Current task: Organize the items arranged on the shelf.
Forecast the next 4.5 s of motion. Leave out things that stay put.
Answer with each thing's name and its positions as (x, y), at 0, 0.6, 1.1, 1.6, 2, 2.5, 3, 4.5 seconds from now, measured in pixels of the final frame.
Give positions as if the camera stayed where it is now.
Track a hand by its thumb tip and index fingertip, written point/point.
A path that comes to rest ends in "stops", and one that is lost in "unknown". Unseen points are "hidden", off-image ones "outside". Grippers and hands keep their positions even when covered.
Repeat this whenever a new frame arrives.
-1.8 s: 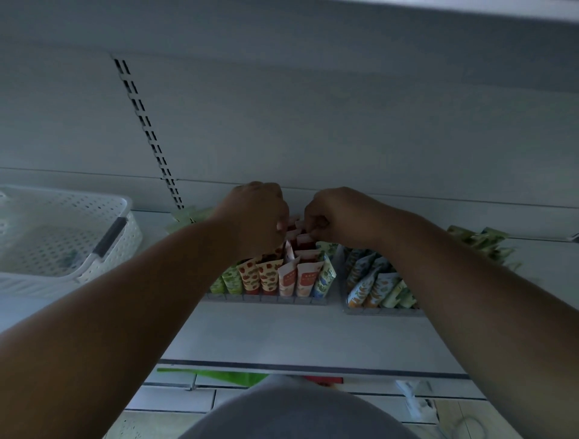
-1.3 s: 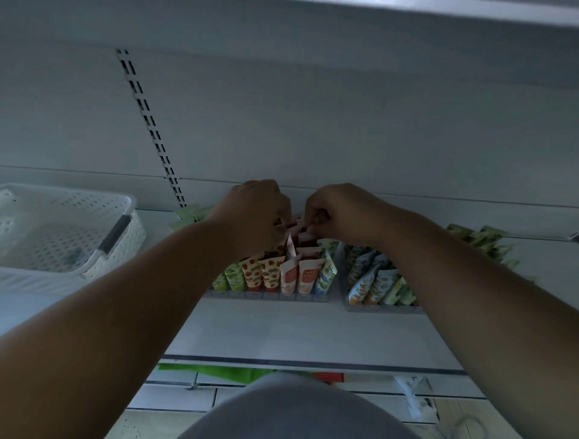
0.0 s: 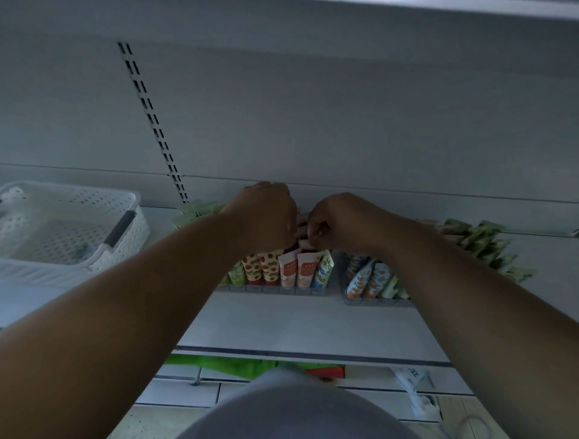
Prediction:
left hand: (296, 234)/(294, 233) (285, 233)/(288, 233) (288, 253)/(287, 245) (277, 239)/(284, 235) (272, 231)/(274, 229) (275, 228)/(276, 228) (310, 211)/(312, 205) (307, 219)/(306, 220)
right hand: (307, 242)/(310, 238) (303, 240)/(306, 236) (312, 237)/(310, 233) (310, 250)/(311, 249) (290, 234)/(291, 232) (299, 222)/(298, 222) (335, 210)/(333, 209) (334, 222)/(332, 223)

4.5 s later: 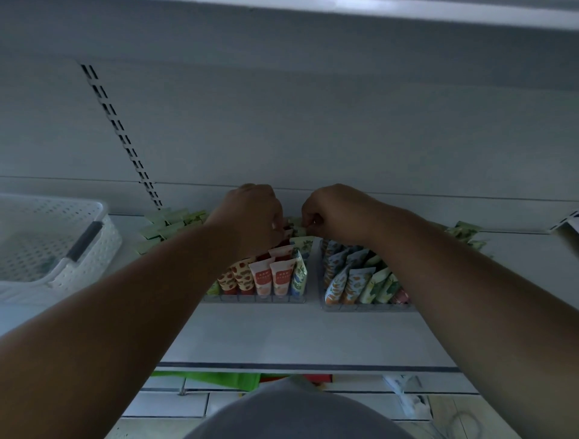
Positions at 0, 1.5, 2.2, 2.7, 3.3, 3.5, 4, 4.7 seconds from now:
left hand: (280, 226)/(280, 226) (284, 241)/(282, 237) (279, 258)/(278, 253) (279, 255)/(279, 252) (313, 270)/(313, 264) (329, 250)/(326, 246) (334, 219)/(332, 216) (331, 220)/(331, 220)
right hand: (309, 228)/(308, 229) (306, 238)/(307, 235) (310, 256)/(301, 257) (303, 246)/(305, 230) (355, 235)/(359, 222) (367, 223)/(369, 214) (357, 219)/(354, 220) (357, 221)/(352, 223)

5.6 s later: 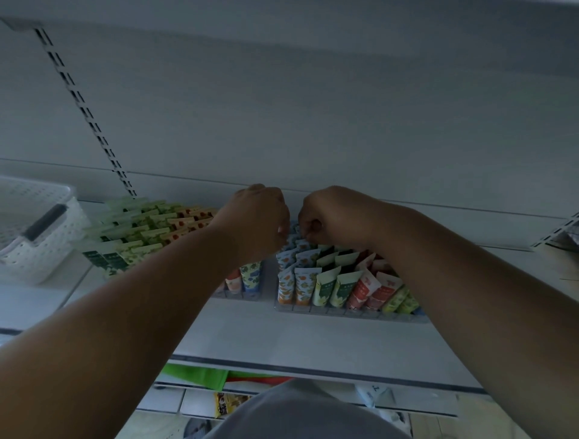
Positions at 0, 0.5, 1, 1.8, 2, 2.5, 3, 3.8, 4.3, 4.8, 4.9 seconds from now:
left hand: (286, 231)/(289, 232) (285, 248)/(285, 249) (288, 245)/(287, 242) (287, 267)/(287, 266) (299, 254)/(300, 253) (322, 217)/(321, 210) (317, 220)/(316, 216) (313, 220)/(313, 216) (331, 220)/(327, 221) (328, 221)/(327, 211) (327, 226)/(329, 221)
right hand: (310, 233)/(307, 237) (310, 247)/(308, 244) (312, 248)/(312, 247) (309, 264)/(310, 261) (320, 239)/(320, 237) (338, 219)/(336, 217) (330, 217)/(327, 217) (330, 224)/(326, 226) (351, 231)/(347, 228) (349, 226)/(344, 224) (348, 224)/(348, 221)

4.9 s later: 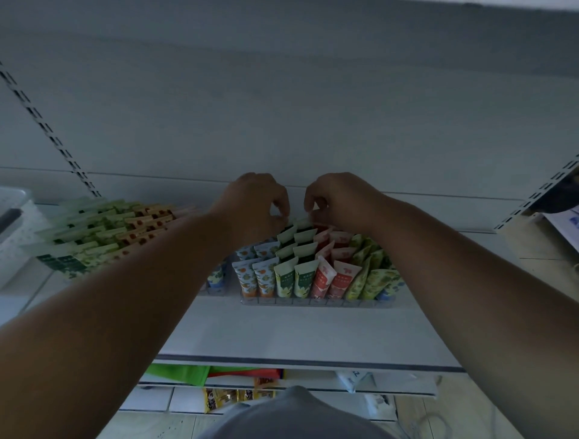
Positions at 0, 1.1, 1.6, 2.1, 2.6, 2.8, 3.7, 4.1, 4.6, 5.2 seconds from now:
left hand: (286, 219)/(288, 213) (281, 245)/(281, 245) (284, 239)/(276, 244) (282, 266)/(279, 260) (277, 262)/(277, 262) (284, 260)/(285, 254) (321, 209)/(318, 197) (310, 214)/(307, 213) (315, 216)/(316, 208) (320, 214)/(315, 213)
right hand: (308, 216)/(308, 212) (308, 243)/(307, 242) (309, 246)/(308, 245) (303, 266)/(303, 262) (301, 266)/(301, 259) (309, 253)/(312, 249) (330, 212)/(332, 210) (331, 217)/(331, 220) (335, 214)/(333, 212) (343, 221)/(343, 219)

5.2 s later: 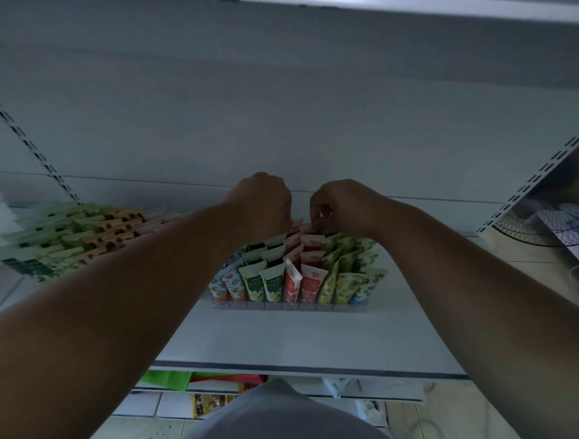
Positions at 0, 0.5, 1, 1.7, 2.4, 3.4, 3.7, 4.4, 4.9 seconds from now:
left hand: (291, 218)/(287, 217) (292, 235)/(289, 236) (290, 227)/(286, 227) (298, 246)/(286, 248) (278, 259)/(276, 259) (280, 279)/(278, 270) (285, 271)/(281, 262) (273, 272)/(270, 257) (272, 263)/(275, 258)
right hand: (315, 224)/(315, 222) (315, 237)/(315, 236) (316, 235)/(310, 237) (306, 254)/(309, 252) (295, 269)/(309, 276) (310, 275)/(321, 264) (316, 269)/(321, 268) (302, 268)/(307, 261) (302, 264)/(309, 266)

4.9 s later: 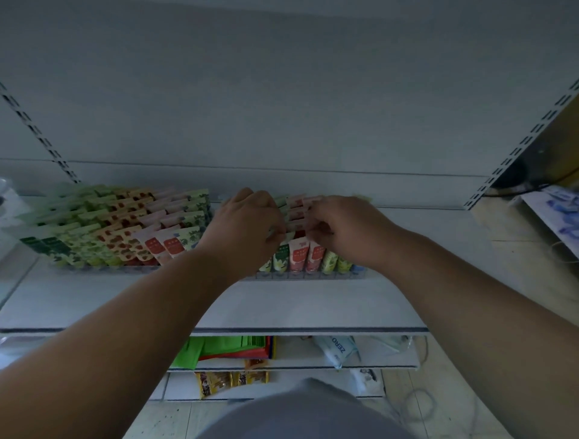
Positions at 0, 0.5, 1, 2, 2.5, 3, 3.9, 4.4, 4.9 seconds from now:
left hand: (280, 233)/(283, 228) (267, 222)/(267, 219) (260, 236)/(260, 234) (277, 218)/(279, 219) (275, 231)/(273, 225) (280, 242)/(275, 241) (273, 230)/(275, 224) (263, 201)/(263, 202) (259, 212)/(260, 208)
right hand: (308, 231)/(314, 234) (302, 215)/(304, 214) (286, 234)/(286, 233) (295, 222)/(292, 220) (298, 227)/(301, 230) (305, 236)/(306, 235) (303, 228)/(310, 229) (287, 197)/(284, 195) (278, 206)/(275, 205)

